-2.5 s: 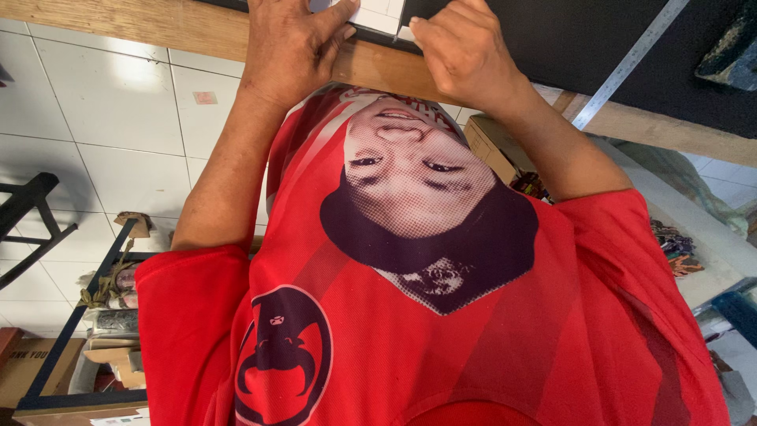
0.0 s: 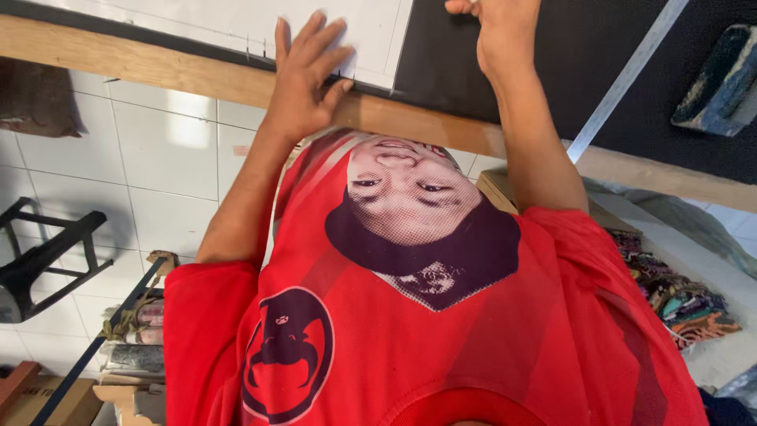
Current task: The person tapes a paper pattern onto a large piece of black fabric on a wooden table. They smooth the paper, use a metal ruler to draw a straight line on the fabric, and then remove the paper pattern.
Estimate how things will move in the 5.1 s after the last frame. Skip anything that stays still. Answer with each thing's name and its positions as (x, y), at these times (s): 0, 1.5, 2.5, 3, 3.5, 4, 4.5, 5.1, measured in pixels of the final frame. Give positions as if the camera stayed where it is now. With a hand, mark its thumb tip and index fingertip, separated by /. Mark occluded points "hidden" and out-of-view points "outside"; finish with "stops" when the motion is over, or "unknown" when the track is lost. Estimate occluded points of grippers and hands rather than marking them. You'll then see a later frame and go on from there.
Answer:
white paper pattern: (272, 26) (272, 26) hidden outside outside outside outside outside
long metal ruler: (627, 78) (627, 78) (489, 91) (484, 124) (663, 100) (716, 116) outside outside
blue fabric weight with handle: (719, 80) (719, 80) (719, 80) (719, 80) (719, 80) (719, 80) (719, 80) (593, 54)
white tailor's chalk: hidden (465, 67) (532, 77) hidden hidden hidden hidden hidden
right hand: (468, 0)/(461, 9) (467, 74)/(473, 67) (505, 65)/(540, 53) (510, 56)/(525, 54) (634, 114)/(650, 111) (674, 126)/(699, 122) (667, 73)/(694, 80) (561, 39)/outside

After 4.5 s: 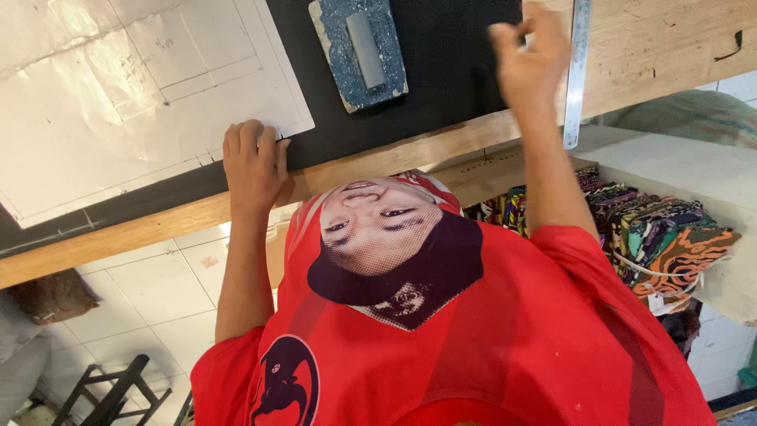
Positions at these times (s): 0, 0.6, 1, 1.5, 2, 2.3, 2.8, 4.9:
white paper pattern: (136, 89) (124, 87) (159, 148) (193, 155) (240, 118) (272, 97) (273, 103) (265, 52)
blue fabric weight with handle: (360, 52) (381, 55) outside outside outside stops
left hand: (285, 143)/(271, 132) (280, 152)/(280, 139) (323, 176)/(322, 166) (340, 169)/(336, 162) (369, 164)/(365, 154) (185, 146)/(159, 138) (180, 195)/(152, 191) unknown
right hand: (496, 29)/(519, 23) (382, 54)/(390, 8) outside outside (376, 54)/(380, 22) (397, 51)/(390, 15) (399, 33)/(388, 1) (401, 38)/(399, 5)

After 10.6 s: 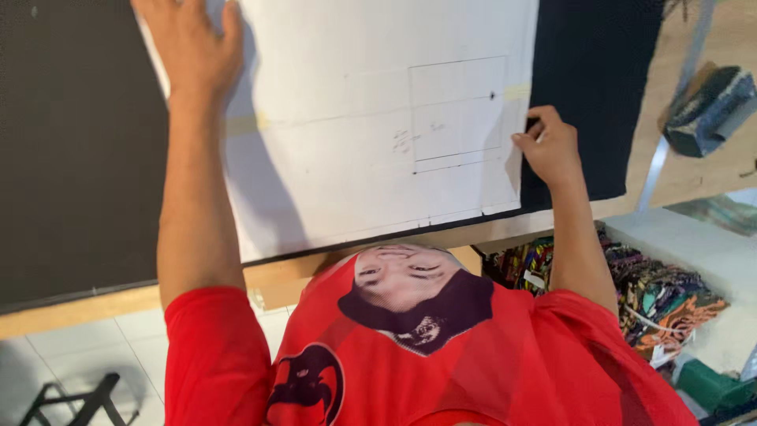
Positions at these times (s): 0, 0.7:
white paper pattern: (361, 112) (390, 83)
left hand: (235, 10)/outside outside
right hand: (516, 136)/(530, 116) (546, 17)/outside

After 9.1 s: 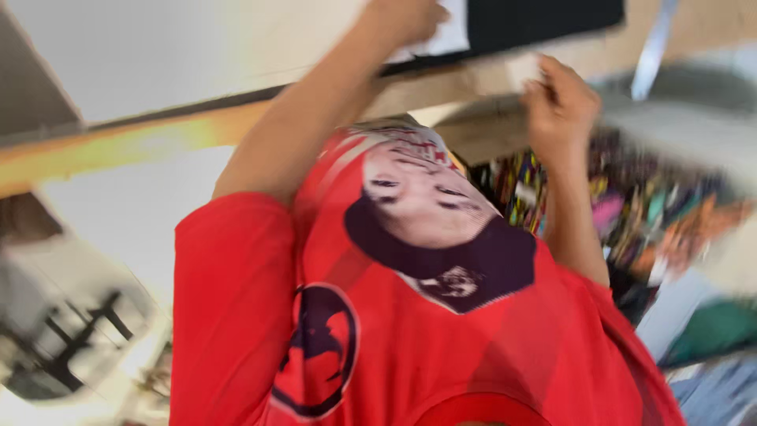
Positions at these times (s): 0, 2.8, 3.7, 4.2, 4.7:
white tailor's chalk: (524, 69) (188, 108) (255, 97) (272, 77) (318, 70)
left hand: (435, 29)/(450, 15) (184, 110)/(178, 85) (205, 109)/(211, 77) (212, 95)/(230, 64) (222, 92)/(232, 63)
right hand: (533, 89)/(541, 66) (211, 114)/(192, 108) (274, 103)/(262, 97) (291, 93)/(279, 81) (334, 79)/(325, 66)

